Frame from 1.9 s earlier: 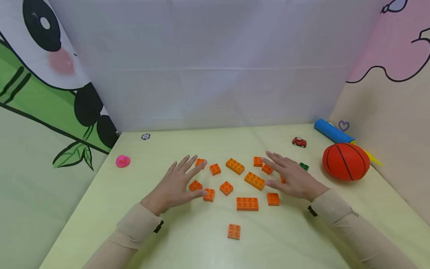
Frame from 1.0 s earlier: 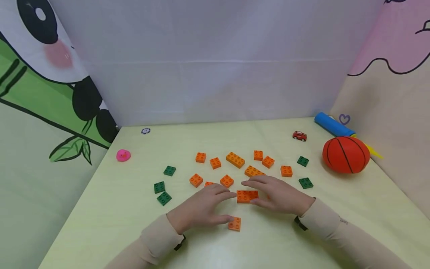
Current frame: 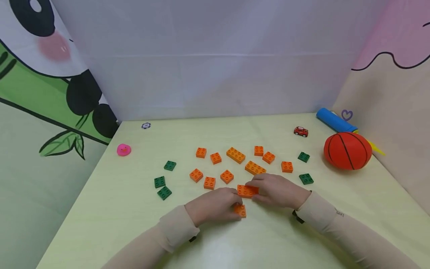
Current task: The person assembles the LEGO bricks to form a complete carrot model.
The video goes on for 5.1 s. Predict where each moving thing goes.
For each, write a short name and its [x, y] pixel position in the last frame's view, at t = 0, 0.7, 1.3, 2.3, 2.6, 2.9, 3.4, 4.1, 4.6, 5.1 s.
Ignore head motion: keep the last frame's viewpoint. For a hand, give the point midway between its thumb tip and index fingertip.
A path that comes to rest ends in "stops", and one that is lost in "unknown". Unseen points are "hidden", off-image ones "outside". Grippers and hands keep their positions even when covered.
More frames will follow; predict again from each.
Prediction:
long orange brick: [247, 191] [241, 195] [241, 205] [242, 200] stops
long light-orange brick: [255, 169] [255, 169] [255, 169] [255, 169] [255, 169] [252, 169] [257, 169] [255, 195] stops
left hand: [235, 212] [227, 196] [231, 208] [233, 202] stops
right hand: [244, 193] [237, 196] [238, 206] [239, 198] [247, 165] [244, 167] [247, 169] [244, 194] stops

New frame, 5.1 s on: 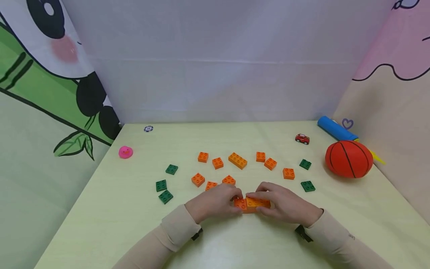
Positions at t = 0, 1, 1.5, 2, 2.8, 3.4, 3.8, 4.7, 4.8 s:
long light-orange brick: [238, 161] [240, 162] [240, 161] [232, 191] [234, 200] stops
left hand: [236, 206] [236, 162] [236, 163] [231, 192] [232, 201] stops
right hand: [246, 202] [245, 202] [244, 202] [244, 202] [243, 201] [244, 201] [253, 196] [266, 190] [266, 188]

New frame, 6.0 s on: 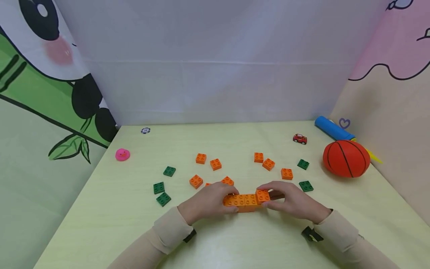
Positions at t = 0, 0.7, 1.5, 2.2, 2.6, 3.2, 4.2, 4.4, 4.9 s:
small orange square brick: [287, 173] [287, 173] [287, 173] [287, 172] [282, 172] [255, 188] [254, 194] stops
left hand: [232, 203] [232, 203] [229, 200] [230, 200] [231, 200] [231, 200] [230, 200] [230, 200] [207, 182]
right hand: [253, 196] [254, 198] [270, 173] [276, 174] [271, 173] [245, 190] [244, 196] stops

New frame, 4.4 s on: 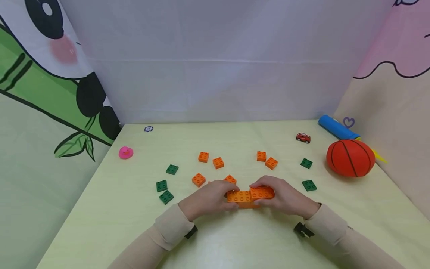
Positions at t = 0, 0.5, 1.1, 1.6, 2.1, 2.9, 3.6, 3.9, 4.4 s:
small orange square brick: [198, 179] [198, 179] [199, 179] [226, 181] [243, 191] stops
left hand: [232, 199] [209, 180] [196, 179] [223, 181] [239, 191] [241, 194] [214, 189] [208, 187] [211, 189]

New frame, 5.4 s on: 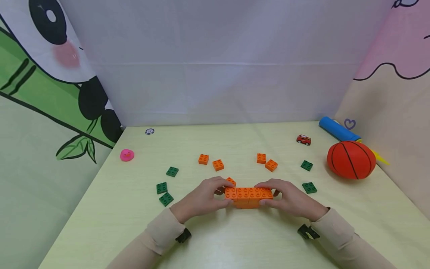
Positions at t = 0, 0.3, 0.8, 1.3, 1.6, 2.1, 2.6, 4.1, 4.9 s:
small orange square brick: [271, 165] [271, 165] [271, 165] [271, 165] [271, 165] [273, 165] [268, 178] [260, 190] [260, 190]
right hand: [251, 194] [251, 194] [251, 194] [253, 186] [264, 161] [264, 165] [259, 177] [251, 189] [252, 156]

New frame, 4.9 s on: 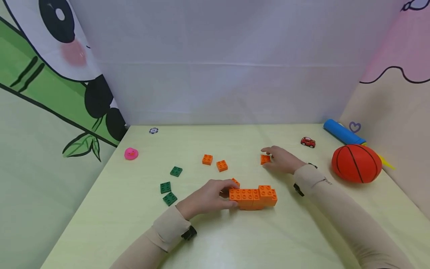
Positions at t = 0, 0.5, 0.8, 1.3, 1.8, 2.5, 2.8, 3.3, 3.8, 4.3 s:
small orange square brick: [265, 159] [267, 159] [269, 163] [256, 188] [254, 191] stops
left hand: [232, 198] [232, 198] [233, 197] [233, 197] [233, 197] [233, 197] [233, 197] [233, 197] [227, 180] [224, 184]
right hand: [256, 157] [258, 158] [257, 163] [244, 188] [243, 193] [242, 193] [245, 193] [258, 192] stops

